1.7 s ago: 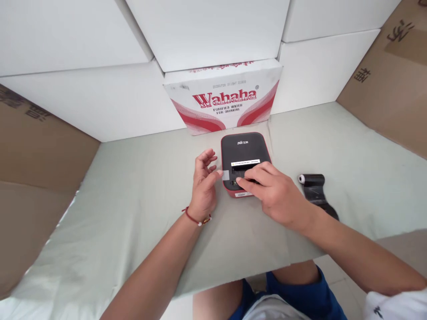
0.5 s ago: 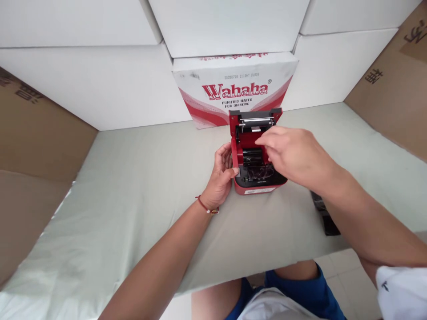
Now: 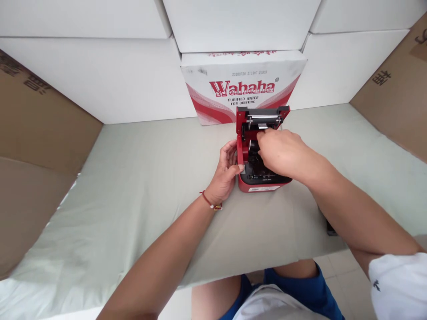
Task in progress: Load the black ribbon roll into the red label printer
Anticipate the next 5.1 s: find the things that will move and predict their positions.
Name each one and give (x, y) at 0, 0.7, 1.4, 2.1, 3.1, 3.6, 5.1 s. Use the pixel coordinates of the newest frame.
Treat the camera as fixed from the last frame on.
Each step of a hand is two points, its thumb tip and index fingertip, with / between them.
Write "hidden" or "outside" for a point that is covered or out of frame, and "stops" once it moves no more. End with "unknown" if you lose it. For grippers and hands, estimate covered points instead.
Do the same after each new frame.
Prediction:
black ribbon roll: (256, 153) (298, 180) stops
black ribbon roll: (330, 227) (330, 227) (318, 182) (272, 158) (259, 155) stops
left hand: (245, 166)/(236, 142) (243, 165)/(236, 143) (242, 165)/(237, 144) (241, 164)/(236, 145) (242, 172)/(232, 155) (247, 177)/(237, 155) unknown
right hand: (256, 148)/(255, 147) (313, 165)/(302, 159) (319, 180)/(308, 173) (274, 153)/(260, 144) (274, 183)/(255, 181) (285, 156)/(268, 148) (256, 187)/(248, 175)

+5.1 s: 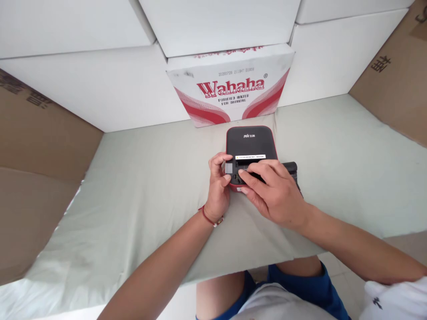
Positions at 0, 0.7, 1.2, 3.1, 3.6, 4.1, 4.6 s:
black ribbon roll: (290, 172) (290, 172) (290, 172) hidden (248, 151) (247, 159) (247, 159)
black ribbon roll: (248, 154) (248, 154) (247, 154) (324, 193) stops
right hand: (245, 187)/(237, 174) (247, 189)/(232, 187) (254, 146)/(253, 150) unknown

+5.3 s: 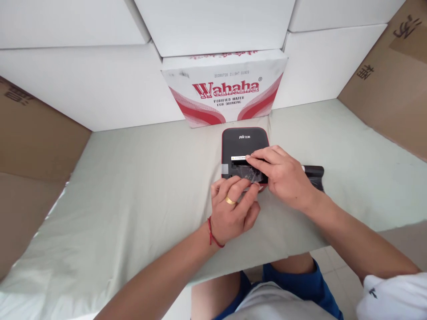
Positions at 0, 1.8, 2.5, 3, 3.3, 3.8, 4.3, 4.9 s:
black ribbon roll: hidden (245, 147) (287, 170) stops
black ribbon roll: (314, 175) (314, 175) (314, 175) (302, 183) (295, 188) (290, 172) (244, 153) (244, 156)
left hand: (251, 195)/(262, 186) (228, 168)/(223, 142) (226, 167)/(222, 143) (226, 167)/(222, 144) (226, 166)/(222, 145) (223, 165)/(224, 150) (251, 197)/(256, 180) (253, 196)/(266, 184)
right hand: (264, 167)/(243, 164) (251, 150)/(251, 144) (313, 160)/(306, 158) unknown

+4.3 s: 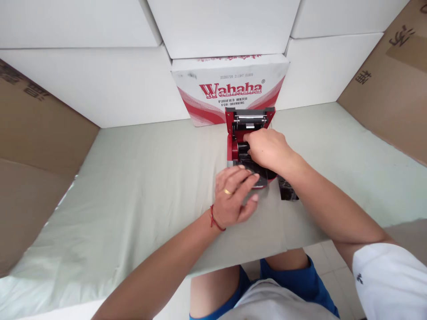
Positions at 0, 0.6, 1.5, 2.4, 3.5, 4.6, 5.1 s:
black ribbon roll: (288, 189) (288, 189) (288, 189) (288, 189) (288, 189) (288, 189) (286, 166)
black ribbon roll: (247, 150) (247, 152) (247, 152) (247, 152) (247, 152) (316, 171) (313, 170)
left hand: (253, 191)/(258, 174) (255, 191)/(267, 179) (259, 194)/(275, 186) (228, 159)/(225, 131) (233, 165)/(228, 139) stops
right hand: (254, 148)/(248, 148) (256, 110)/(249, 115) (266, 165)/(254, 167) (259, 188)/(239, 180) (256, 152)/(246, 157) (311, 167)/(316, 166) (283, 160)/(277, 157)

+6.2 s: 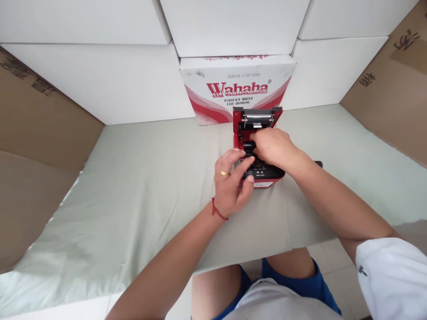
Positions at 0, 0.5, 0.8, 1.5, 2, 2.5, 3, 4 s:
left hand: (250, 176)/(255, 159) (261, 188)/(278, 176) (264, 188)/(279, 179) (261, 187)/(275, 178) (235, 161)/(225, 133) (238, 162)/(227, 134) (238, 163)/(232, 139) (238, 163)/(233, 140)
right hand: (258, 148)/(254, 147) (258, 108)/(249, 100) (268, 141)/(250, 139) (269, 161)/(249, 161) (265, 185)/(249, 173) (269, 182)/(246, 178) unknown

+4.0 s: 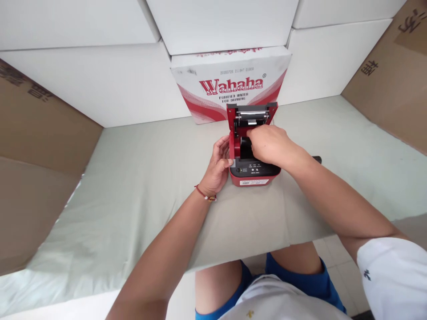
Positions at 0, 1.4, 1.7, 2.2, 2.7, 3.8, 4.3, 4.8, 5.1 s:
black ribbon roll: (248, 147) (292, 177) (279, 194) stops
black ribbon roll: (317, 160) (317, 160) (317, 160) (305, 167) (287, 144) (249, 154) (249, 154) hidden hidden
left hand: (234, 161)/(229, 138) (232, 161)/(229, 138) (233, 161)/(229, 138) (233, 161)/(229, 137) (228, 158)/(227, 139) (258, 187)/(273, 176) (261, 185)/(276, 175) (259, 185)/(273, 174) (230, 165)/(233, 153)
right hand: (254, 145)/(249, 144) (291, 163)/(290, 173) (321, 153)/(313, 149) (304, 166)/(296, 159) (285, 150)/(276, 139) (244, 139)/(240, 136) (256, 128)/(246, 133) (258, 153)/(250, 160) (260, 163)/(248, 162)

